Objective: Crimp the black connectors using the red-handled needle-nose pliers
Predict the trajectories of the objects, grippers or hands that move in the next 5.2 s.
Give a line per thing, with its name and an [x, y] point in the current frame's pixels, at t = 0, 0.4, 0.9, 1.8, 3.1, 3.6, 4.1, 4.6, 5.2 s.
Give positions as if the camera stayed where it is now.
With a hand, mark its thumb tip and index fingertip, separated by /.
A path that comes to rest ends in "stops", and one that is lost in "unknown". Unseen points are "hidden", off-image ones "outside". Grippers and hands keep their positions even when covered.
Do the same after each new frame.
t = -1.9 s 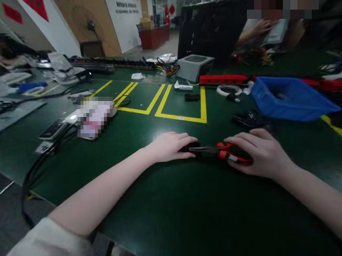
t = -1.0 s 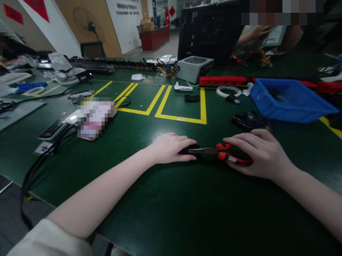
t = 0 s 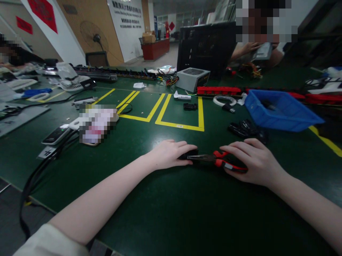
red-handled needle-nose pliers: [217, 159] [217, 159] [216, 160] [221, 154] stops
left hand: [191, 162]/[197, 148] [192, 164]/[196, 149] [192, 164]/[197, 150] [191, 159]/[195, 150] [189, 162]/[194, 157] [191, 162]/[193, 157] [190, 160]/[195, 153] [193, 168]/[189, 154] [194, 165]/[188, 154]
right hand: [224, 162]/[221, 148] [225, 162]/[220, 148] [225, 162]/[219, 147] [233, 152]/[223, 141] [222, 158]/[223, 145] [222, 158]/[221, 145] [223, 159]/[220, 146] [224, 158]/[221, 145] [225, 156]/[221, 144]

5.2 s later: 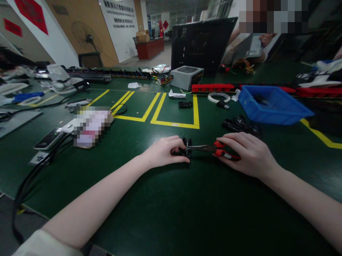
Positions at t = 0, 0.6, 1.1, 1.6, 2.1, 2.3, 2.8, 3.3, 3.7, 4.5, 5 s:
left hand: [189, 162]/[183, 152] [188, 161]/[184, 151] [190, 162]/[185, 151] [191, 165]/[192, 141] [191, 170]/[195, 142] [192, 169]/[193, 141] [193, 166]/[191, 142] [192, 164]/[190, 141] [192, 164]/[191, 141] [190, 166]/[194, 142] [188, 163]/[192, 149]

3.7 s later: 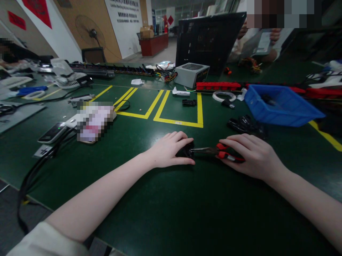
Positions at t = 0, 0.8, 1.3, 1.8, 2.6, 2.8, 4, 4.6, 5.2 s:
red-handled needle-nose pliers: [219, 151] [218, 151] [220, 150] [218, 149] [220, 147] [221, 147] [221, 148] [227, 151] [224, 151]
left hand: [195, 163]/[194, 140] [193, 165]/[198, 141] [191, 162]/[195, 148] [189, 160]/[192, 151] [191, 165]/[197, 142] [192, 165]/[196, 146] [191, 160]/[184, 148] [187, 154]/[191, 154] [187, 150]/[191, 154]
right hand: [223, 154]/[218, 142] [224, 153]/[219, 143] [224, 153]/[221, 142] [223, 153]/[222, 141] [224, 152]/[222, 139] [223, 151]/[221, 137] [222, 154]/[219, 141] [231, 154]/[226, 140] [227, 158]/[225, 142]

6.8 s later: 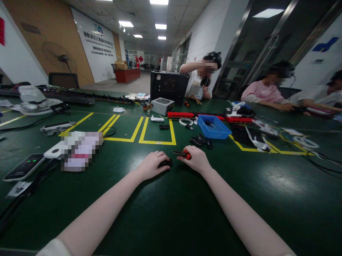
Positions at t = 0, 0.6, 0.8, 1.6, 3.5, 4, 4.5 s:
black connector: [166, 164] [164, 160] [163, 159] [163, 159] [160, 160] stops
left hand: [169, 167]/[169, 162] [170, 164]/[170, 159] [169, 163]/[169, 158] [169, 163]/[168, 159] [177, 165]/[194, 151] unknown
right hand: [178, 155]/[185, 154] [181, 151]/[183, 155] [182, 151]/[183, 154] [180, 152]/[183, 157] [166, 161]/[161, 136] unknown

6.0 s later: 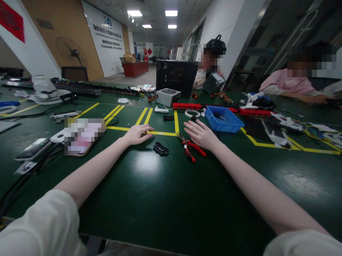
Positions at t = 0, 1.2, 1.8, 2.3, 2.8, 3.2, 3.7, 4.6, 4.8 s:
red-handled needle-nose pliers: [185, 144] [183, 137] [181, 138] [180, 137] [180, 138] stops
black connector: [161, 149] [163, 143] [162, 142] [164, 142] [161, 143] stops
left hand: [152, 135]/[155, 131] [162, 145]/[166, 140] [161, 144]/[161, 140] [160, 142]/[161, 141] [161, 144]/[160, 142] [162, 144]/[164, 137] stops
right hand: [192, 135]/[183, 129] [186, 148]/[192, 137] [186, 150]/[190, 139] [187, 150]/[189, 138] [187, 154]/[187, 140] stops

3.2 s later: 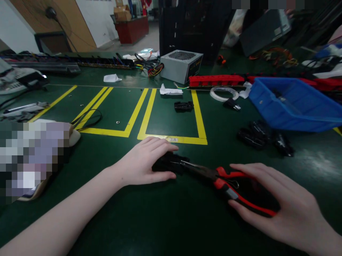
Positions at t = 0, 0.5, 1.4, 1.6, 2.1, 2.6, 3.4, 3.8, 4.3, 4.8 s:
red-handled needle-nose pliers: [221, 178] [220, 179] [221, 179] [219, 178] [218, 177] [219, 177] [213, 170] [219, 174] [225, 177] [225, 183]
black connector: [170, 163] [170, 163] [170, 164] [171, 163] [173, 164] [173, 163] [170, 162] [172, 165] [175, 170] [173, 176]
left hand: [174, 174]/[177, 154] [173, 171]/[178, 156] [172, 171]/[178, 156] [172, 170]/[178, 156] [173, 172]/[180, 159] [172, 170]/[178, 161] [171, 169]/[179, 160] [174, 173]/[183, 160] [183, 182]/[183, 166] [185, 191]/[184, 168]
right hand: [232, 196]/[231, 166] [231, 197]/[229, 166] [233, 194]/[231, 167] [233, 194]/[230, 167] [233, 194]/[228, 164] [231, 193]/[230, 166] [224, 190]/[224, 150] [224, 189]/[228, 161] [236, 186]/[235, 166] [232, 193]/[233, 171]

